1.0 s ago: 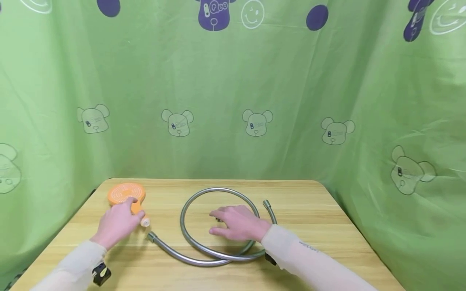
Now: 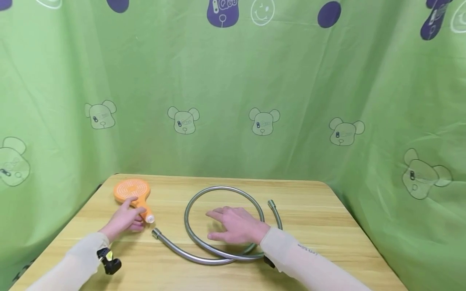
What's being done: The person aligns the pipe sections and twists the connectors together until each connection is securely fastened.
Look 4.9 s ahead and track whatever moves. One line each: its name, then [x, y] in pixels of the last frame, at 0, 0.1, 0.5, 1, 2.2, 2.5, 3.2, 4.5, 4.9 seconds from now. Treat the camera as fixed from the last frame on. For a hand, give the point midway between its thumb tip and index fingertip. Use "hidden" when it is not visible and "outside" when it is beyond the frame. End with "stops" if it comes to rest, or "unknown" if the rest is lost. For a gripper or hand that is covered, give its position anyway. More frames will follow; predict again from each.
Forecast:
right hand: [219, 222] [218, 223] [215, 225] [207, 226] [183, 228] [177, 230] [171, 233] [175, 242] [175, 243]

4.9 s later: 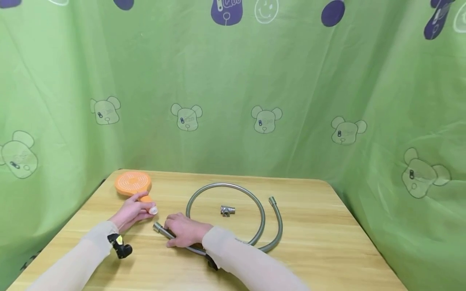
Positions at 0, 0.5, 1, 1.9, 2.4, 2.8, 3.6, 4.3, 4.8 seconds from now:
orange shower head: [135, 188] [133, 187] [131, 186] [128, 182] [129, 176] [130, 171] [129, 168] stops
left hand: [163, 198] [162, 198] [160, 197] [159, 194] [162, 190] [164, 187] stops
right hand: [178, 237] [177, 232] [179, 225] [175, 220] [173, 214] [173, 209] [173, 206] [173, 203] [174, 201]

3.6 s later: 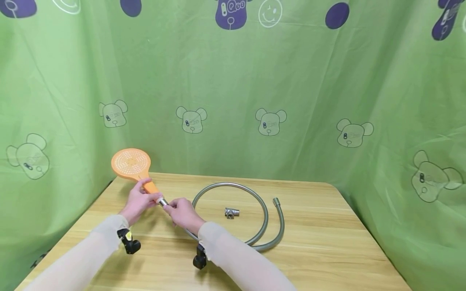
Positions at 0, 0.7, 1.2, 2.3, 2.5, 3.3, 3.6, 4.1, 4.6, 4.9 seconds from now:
right hand: [177, 208] [178, 204] [178, 203] [177, 203] [177, 202] stops

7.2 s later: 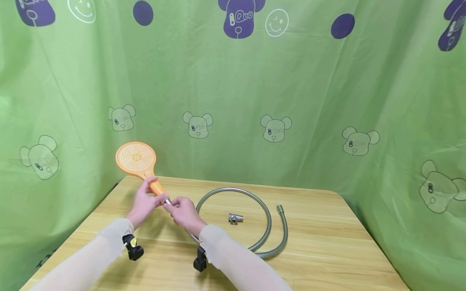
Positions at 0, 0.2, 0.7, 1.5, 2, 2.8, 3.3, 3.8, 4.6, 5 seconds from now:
orange shower head: [140, 165] [140, 165] [140, 164] [140, 165] [139, 164] [139, 168] [140, 171] [139, 177] [143, 183] [144, 187]
left hand: [175, 185] [175, 185] [176, 185] [176, 184] [176, 184] [175, 187] [174, 189] [173, 193] [173, 198] [173, 199]
right hand: [178, 206] [179, 206] [180, 204] [181, 204] [181, 203] [179, 207] [183, 206] [192, 204] [213, 202] [222, 201]

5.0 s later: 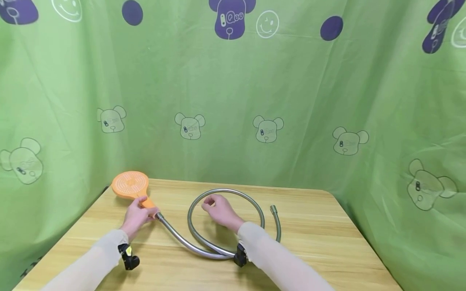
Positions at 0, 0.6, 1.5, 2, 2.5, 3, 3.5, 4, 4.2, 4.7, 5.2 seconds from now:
left hand: [164, 202] [165, 205] [164, 205] [163, 206] [163, 206] [166, 206] [167, 207] [169, 198] [175, 196] [193, 195] [204, 195]
right hand: [215, 203] [224, 205] [230, 205] [235, 204] [242, 203] [249, 204] [254, 203] [260, 203] [262, 203] [271, 203] [277, 202]

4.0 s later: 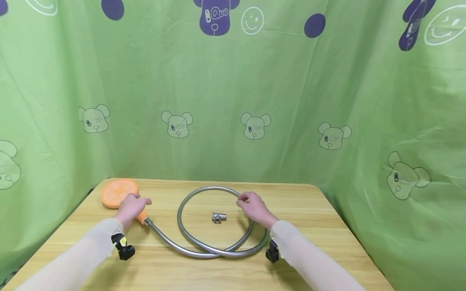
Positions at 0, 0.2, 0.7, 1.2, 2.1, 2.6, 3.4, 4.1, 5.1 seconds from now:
left hand: [157, 198] [164, 196] [182, 193] [193, 193] [211, 198] [218, 203] [222, 205] [226, 207] [230, 216]
right hand: [249, 199] [251, 199] [259, 199] [265, 197] [272, 202] [275, 205] [275, 212] stops

